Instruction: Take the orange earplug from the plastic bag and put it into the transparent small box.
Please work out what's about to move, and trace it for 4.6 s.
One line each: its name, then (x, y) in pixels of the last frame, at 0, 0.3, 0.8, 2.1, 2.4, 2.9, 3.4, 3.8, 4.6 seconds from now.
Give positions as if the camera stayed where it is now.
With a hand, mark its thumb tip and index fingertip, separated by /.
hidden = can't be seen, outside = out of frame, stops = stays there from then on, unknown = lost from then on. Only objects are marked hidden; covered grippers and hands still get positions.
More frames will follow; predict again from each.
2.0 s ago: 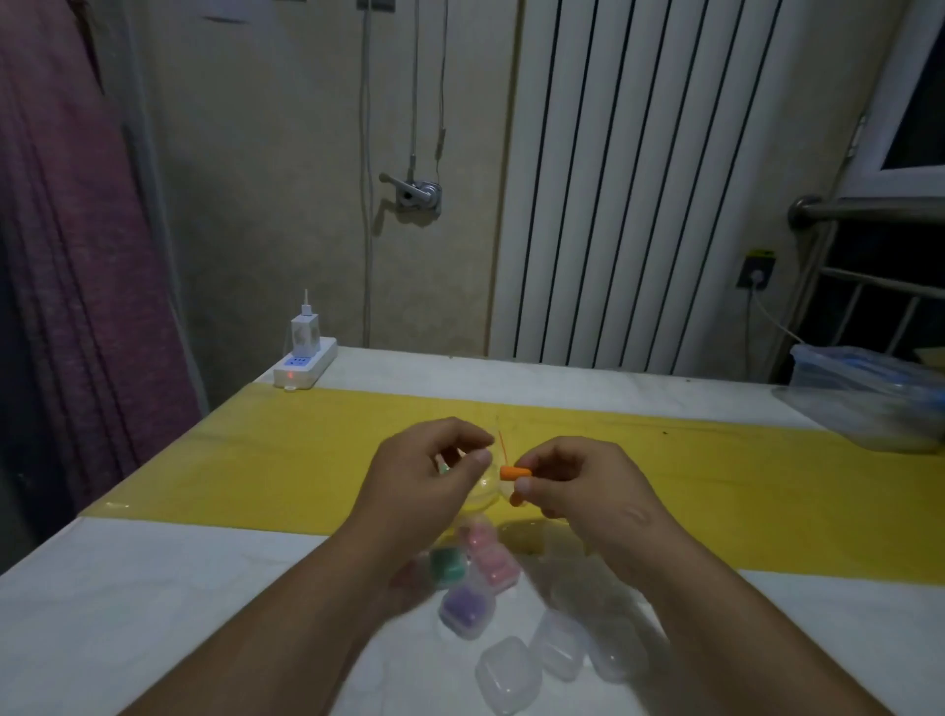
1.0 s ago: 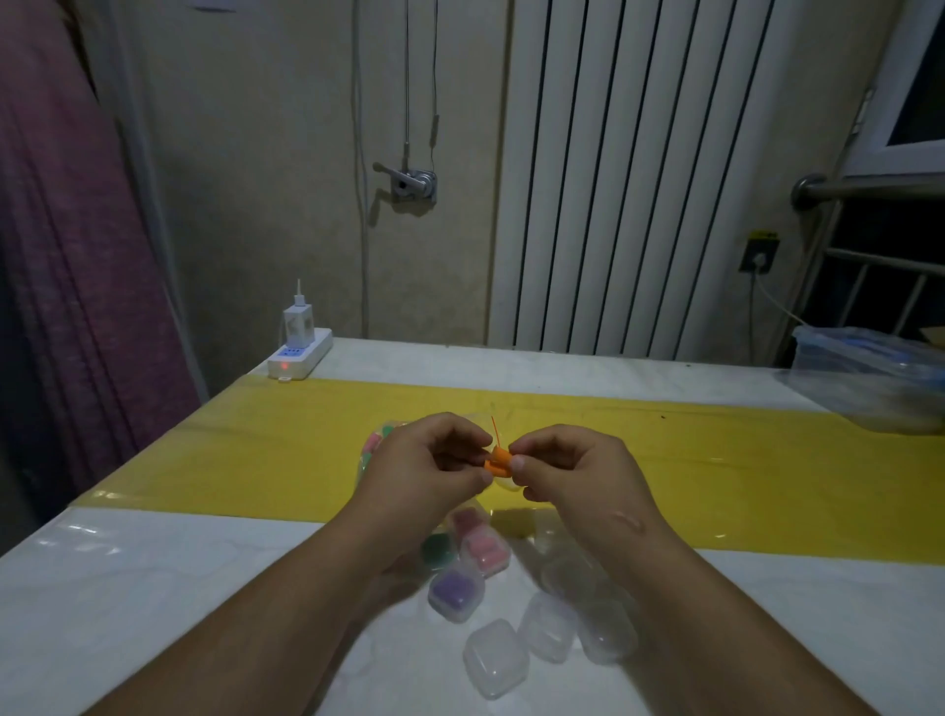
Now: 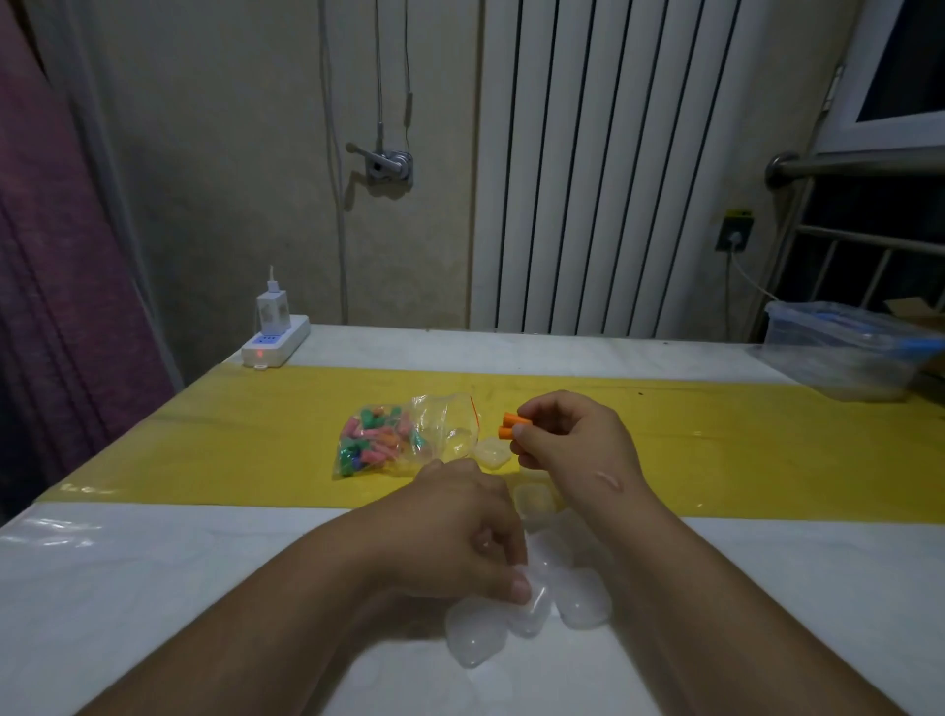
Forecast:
orange earplugs: (511, 425) (514, 423) (492, 448) (484, 462) (489, 440) (482, 464) (489, 467) (494, 459) (480, 427)
small transparent box: (527, 604) (494, 473) (462, 417) (465, 428) (460, 435) (465, 426) (473, 436) (472, 435) (446, 442)
left hand: (534, 584)/(526, 555) (491, 471)/(500, 444) (465, 434)/(469, 395) (478, 444)/(468, 411) (469, 444)/(470, 419) (473, 445)/(460, 421) (482, 444)/(471, 383) (439, 426)/(471, 401) (473, 459)/(475, 416)
right hand: (516, 429)/(517, 418) (521, 423)/(523, 414) (509, 442)/(483, 438) (479, 433)/(471, 445) (503, 432)/(481, 427) (479, 430)/(467, 451) (484, 442)/(480, 458) (495, 436)/(483, 445) (488, 423)/(489, 413)

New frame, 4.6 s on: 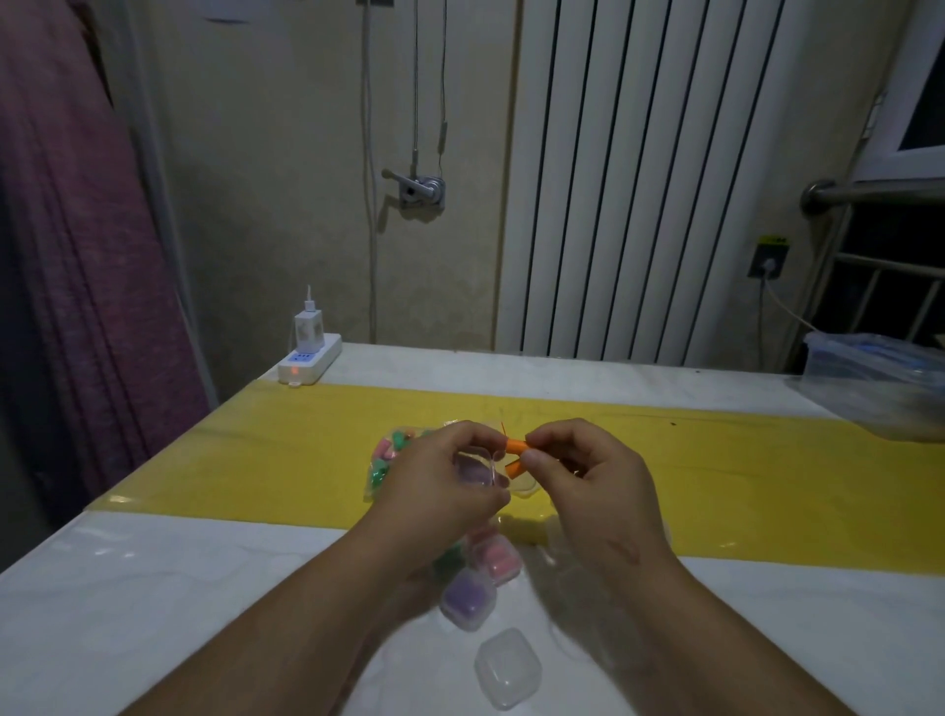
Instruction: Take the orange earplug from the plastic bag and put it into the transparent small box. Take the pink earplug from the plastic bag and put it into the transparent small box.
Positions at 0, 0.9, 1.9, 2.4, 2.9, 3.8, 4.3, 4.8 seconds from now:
orange earplugs: (515, 456) (509, 462) (515, 461) (533, 458) (512, 532) stops
small transparent box: (480, 469) (479, 462) (518, 460) (533, 458) (512, 530) stops
clear plastic bag of earplugs: (430, 464) (430, 464) (430, 464) (430, 464) (430, 464) (399, 451) stops
left hand: (507, 488)/(510, 445) (503, 484)/(500, 442) (502, 465)/(514, 435) (470, 457)/(489, 423) (387, 447)/(419, 404) (399, 466)/(401, 456) (396, 463)/(399, 460) (388, 461)/(395, 460)
right hand: (523, 452)/(526, 443) (520, 452)/(517, 445) (521, 453)/(533, 446) (536, 444)/(542, 445) (511, 502)/(520, 508) (456, 469)/(434, 471) (444, 473)/(430, 474) (419, 471)/(421, 473)

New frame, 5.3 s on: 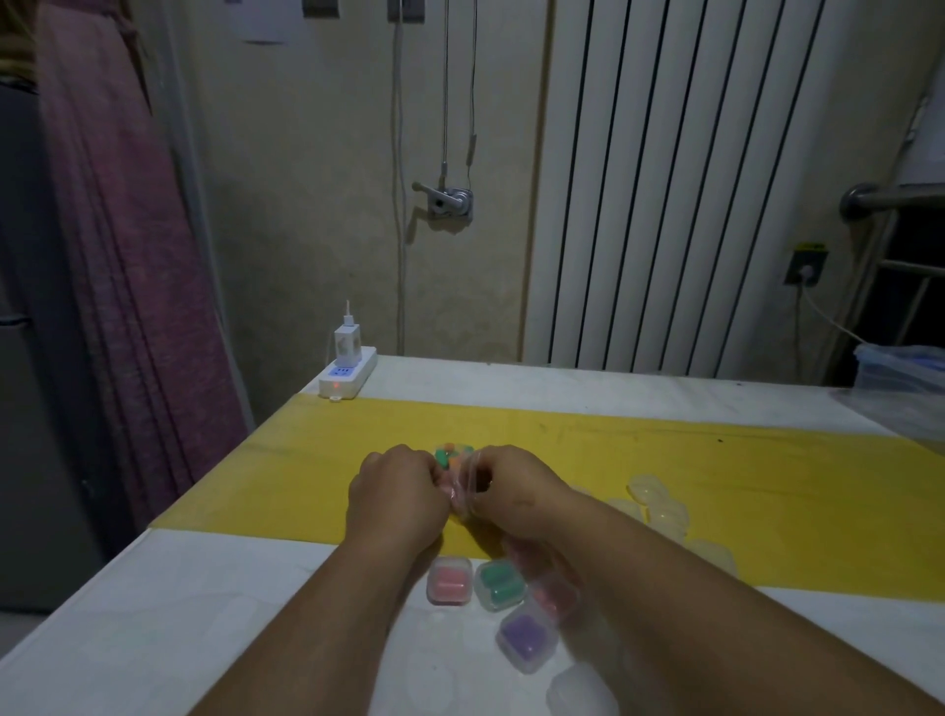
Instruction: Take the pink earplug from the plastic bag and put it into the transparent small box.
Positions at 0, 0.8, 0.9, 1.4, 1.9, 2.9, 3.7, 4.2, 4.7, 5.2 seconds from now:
pink earplugs: hidden (537, 474) (559, 479) (587, 493) (588, 491) (581, 492) (601, 485) (612, 483) (587, 524) (598, 502)
small transparent box: (582, 694) (582, 694) (582, 694) (582, 694) (582, 694) (582, 694) (581, 705) (578, 560) (560, 492) (558, 495)
clear plastic bag of earplugs: (458, 477) (475, 474) (481, 476) (501, 484) stops
left hand: (437, 473)/(439, 472) (439, 473)/(435, 474) (446, 471)/(439, 476) (564, 494)/(576, 487) (574, 484)/(574, 487) (575, 484)/(585, 497) (599, 702)/(631, 643) (576, 537)/(616, 505) (545, 518)/(561, 500) (573, 493)/(577, 470)
right hand: (445, 493)/(455, 493) (520, 473)/(536, 475) (540, 472)/(561, 467) (575, 496)/(605, 493) (587, 490)/(595, 484) (581, 484)/(588, 486) (591, 482)/(603, 481) (607, 480)/(609, 474) (583, 500)/(571, 520) (567, 503)/(572, 496)

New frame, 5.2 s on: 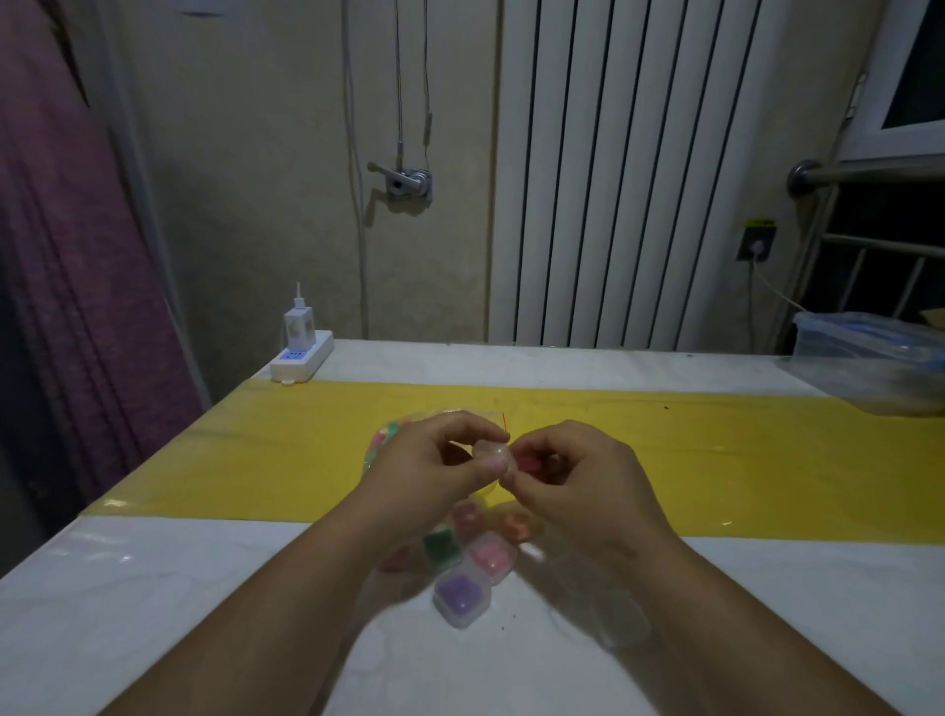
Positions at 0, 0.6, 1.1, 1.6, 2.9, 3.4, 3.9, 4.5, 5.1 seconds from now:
pink earplugs: (530, 464) (531, 458) (511, 480) (519, 481) (505, 446) (512, 457) (525, 446) (515, 460) (520, 451)
small transparent box: (493, 459) (490, 451) (496, 451) (502, 451) (476, 455) (489, 455) (502, 444) (514, 460) (521, 450)
left hand: (506, 456)/(510, 434) (491, 464)/(497, 440) (496, 466)/(494, 442) (514, 454)/(495, 428) (504, 471)/(507, 427) (502, 479)/(507, 424) (444, 416)/(482, 416) (499, 457)/(514, 432) (487, 438)/(491, 421)
right hand: (501, 466)/(505, 459) (541, 445)/(526, 445) (509, 450)/(502, 473) (515, 457)/(514, 479) (508, 441)/(509, 439) (507, 445)/(538, 430) (523, 435)/(545, 421) (514, 450)/(533, 433) (524, 439)/(535, 438)

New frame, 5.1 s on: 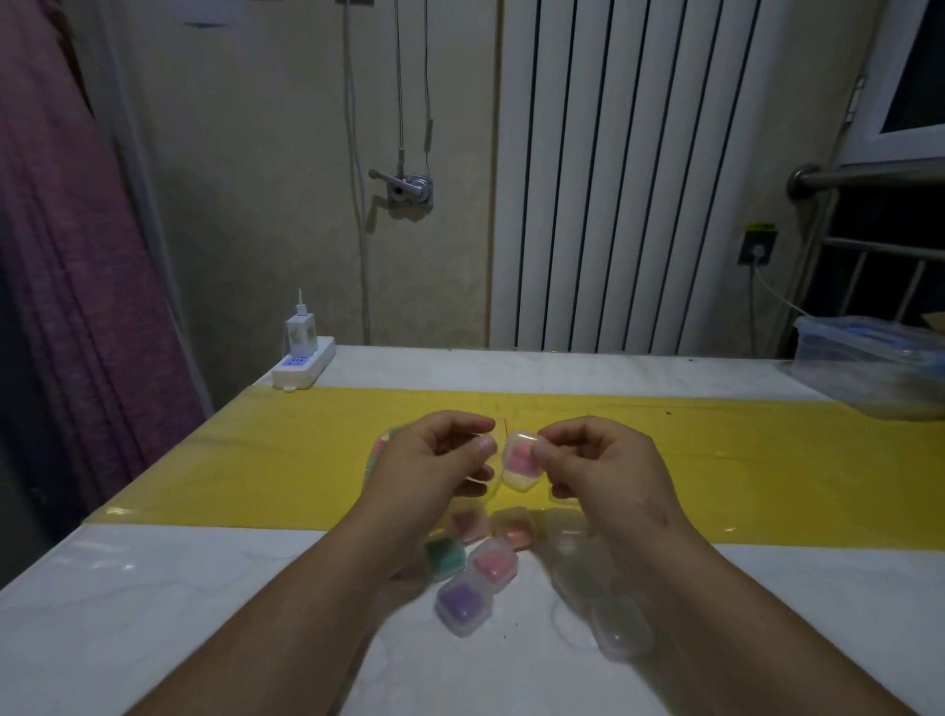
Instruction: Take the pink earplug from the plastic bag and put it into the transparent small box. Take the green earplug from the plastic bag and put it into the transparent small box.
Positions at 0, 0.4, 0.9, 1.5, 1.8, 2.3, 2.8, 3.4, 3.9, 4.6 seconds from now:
pink earplugs: (521, 458) (529, 545) (519, 561) stops
small transparent box: (523, 456) (529, 542) (519, 561) stops
clear plastic bag of earplugs: (430, 456) (430, 456) (430, 456) (408, 446) (400, 447) (397, 442) (394, 448) (394, 448) (395, 447) (405, 448)
left hand: (489, 445)/(492, 427) (425, 417)/(436, 404) (373, 446)/(412, 411) (382, 454)/(396, 433) (376, 455)/(388, 433) (371, 452)/(380, 450) (364, 452)/(376, 448) (366, 453)/(373, 453) (369, 463)/(381, 461) (367, 456)/(371, 461)
right hand: (525, 446)/(537, 444) (533, 527)/(539, 523) (516, 517)/(523, 531) (465, 451)/(459, 459) (448, 455)/(441, 459) (439, 430)/(433, 432) (420, 462)/(411, 477) (409, 446)/(410, 458) (408, 454)/(412, 457) (414, 451)/(422, 452)

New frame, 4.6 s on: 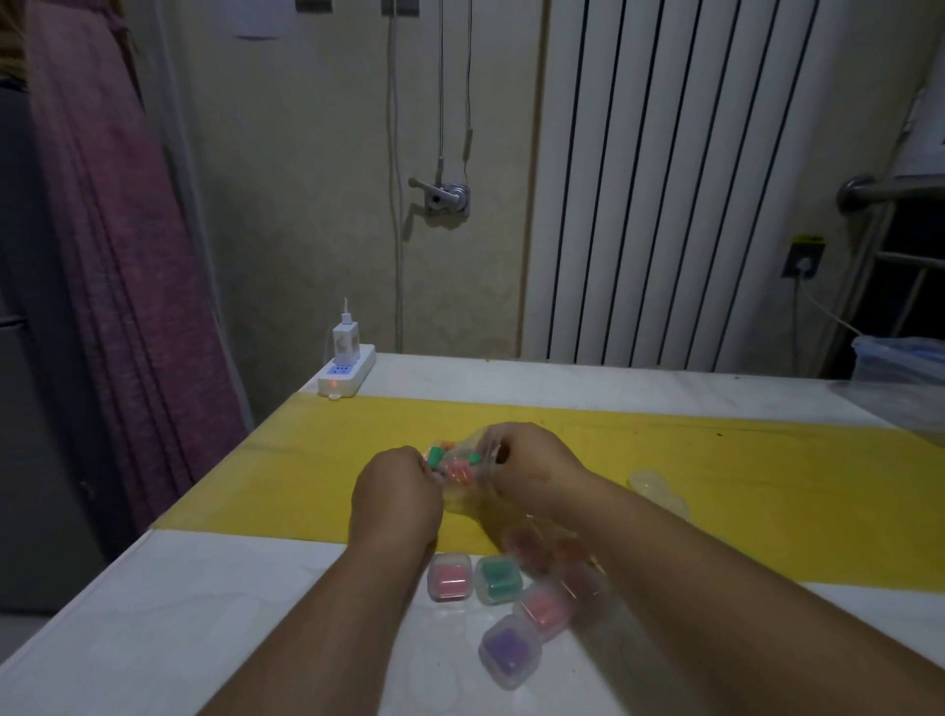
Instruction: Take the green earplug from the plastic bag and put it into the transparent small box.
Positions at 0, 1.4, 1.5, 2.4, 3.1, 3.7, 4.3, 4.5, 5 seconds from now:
green earplugs: hidden (575, 494) (577, 492) (613, 471) (593, 493) (590, 506) (595, 492) (582, 511) (585, 520)
small transparent box: hidden (648, 615) (648, 615) (651, 623) (550, 457) (564, 476) (561, 475) (567, 476) (569, 487)
clear plastic bag of earplugs: (462, 466) (483, 478) stops
left hand: (419, 471)/(423, 476) (558, 481)/(559, 474) (561, 482)/(561, 476) (663, 610)/(643, 572) (551, 493)/(557, 434) (554, 497)/(582, 447) (563, 486)/(566, 464) (573, 486)/(562, 464) (576, 490)/(587, 454)
right hand: (468, 469)/(477, 471) (582, 499)/(588, 469) (583, 495)/(581, 469) (620, 464)/(620, 464) (617, 494)/(587, 485) (590, 470)/(575, 493) (607, 481)/(587, 477) (577, 482)/(569, 506) (577, 488)/(581, 524)

